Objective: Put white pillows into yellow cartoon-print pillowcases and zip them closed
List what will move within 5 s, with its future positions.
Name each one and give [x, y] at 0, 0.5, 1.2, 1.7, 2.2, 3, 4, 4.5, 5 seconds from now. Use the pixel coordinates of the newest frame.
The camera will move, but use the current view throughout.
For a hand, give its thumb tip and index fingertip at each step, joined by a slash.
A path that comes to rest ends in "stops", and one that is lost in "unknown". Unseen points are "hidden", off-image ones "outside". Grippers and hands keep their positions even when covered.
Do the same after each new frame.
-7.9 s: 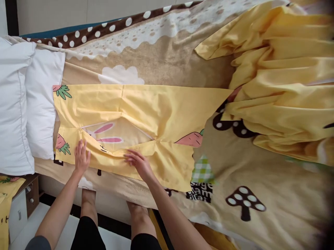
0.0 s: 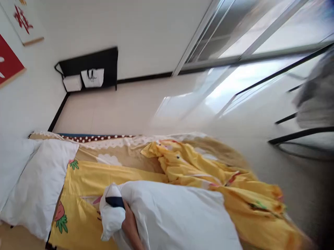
white pillow: [170, 215] [149, 225] [158, 229] [154, 227] [139, 222] [159, 245] [156, 241] [156, 231] [156, 216]
yellow cartoon-print pillowcase: [86, 198] [94, 189] [103, 179] [92, 180] [98, 182] [110, 182] [118, 179] [115, 176] [109, 179]
right hand: [118, 206]/[114, 196] [106, 228]/[101, 212] [94, 203]/[92, 201] [96, 190]/[95, 189] [121, 213]/[121, 187] [113, 222]/[103, 207] [101, 215]/[93, 209] [106, 193]/[102, 191] [105, 183]/[104, 179]

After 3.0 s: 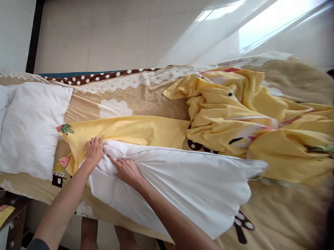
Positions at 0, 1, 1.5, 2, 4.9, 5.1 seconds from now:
white pillow: [175, 187] [169, 182] [172, 175] [173, 161] [163, 193] [159, 190]
yellow cartoon-print pillowcase: [117, 132] [128, 127] [125, 125] [117, 130] [111, 143] [98, 156]
left hand: [99, 146]/[101, 141] [104, 131]/[106, 131] [99, 139]/[102, 137] [96, 154]/[101, 151] [121, 215]/[122, 226] [121, 244]/outside
right hand: [120, 168]/[108, 156] [107, 165]/[97, 159] [112, 145]/[106, 143] [111, 134]/[108, 129] [116, 167]/[115, 166] [120, 157]/[116, 152]

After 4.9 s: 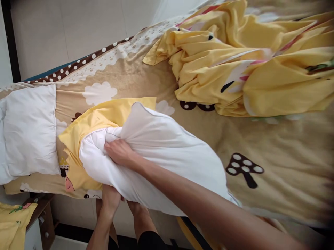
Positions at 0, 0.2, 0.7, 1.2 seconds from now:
white pillow: [157, 158] [155, 158] [147, 161] [149, 151]
yellow cartoon-print pillowcase: [97, 125] [89, 141] [94, 128] [98, 139]
left hand: [122, 188]/[123, 195] [127, 212]/[129, 221] [93, 137]/[96, 134] [104, 151]/[107, 157]
right hand: [110, 147]/[110, 147] [113, 137]/[110, 135] [115, 150]/[108, 142] [104, 138]/[103, 137]

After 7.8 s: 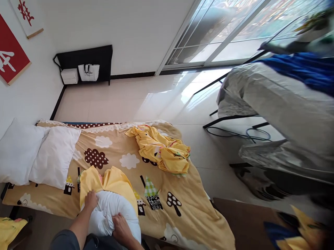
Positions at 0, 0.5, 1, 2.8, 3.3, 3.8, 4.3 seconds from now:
white pillow: [115, 214] [108, 213] [114, 213] hidden [104, 206] [92, 206] [78, 191]
yellow cartoon-print pillowcase: [107, 183] [107, 184] [105, 186] [107, 183] [104, 184] [90, 181] [75, 158]
left hand: [94, 197]/[95, 193] [92, 198]/[92, 199] [92, 220]/[94, 210] [105, 193]/[106, 196] [96, 193]/[99, 195] [83, 189]/[84, 198] [55, 193]/[55, 194]
right hand: [115, 231]/[110, 226] [104, 211]/[100, 207] [99, 204]/[101, 201] unknown

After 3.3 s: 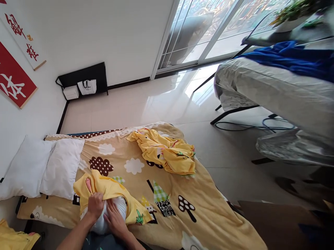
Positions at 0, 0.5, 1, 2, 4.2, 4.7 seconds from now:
white pillow: [109, 212] [93, 213] [41, 210] [56, 203] [100, 174] [109, 173]
yellow cartoon-print pillowcase: [107, 190] [92, 184] [80, 155] [99, 142] [104, 175] [107, 178]
left hand: [100, 198]/[103, 200] [86, 193]/[86, 200] [58, 186]/[58, 188] [58, 161]/[55, 157] [90, 196]/[90, 198] [87, 174]/[86, 178]
right hand: [106, 214]/[104, 201] [111, 206]/[109, 192] [94, 164]/[95, 169] [121, 174]/[121, 177] unknown

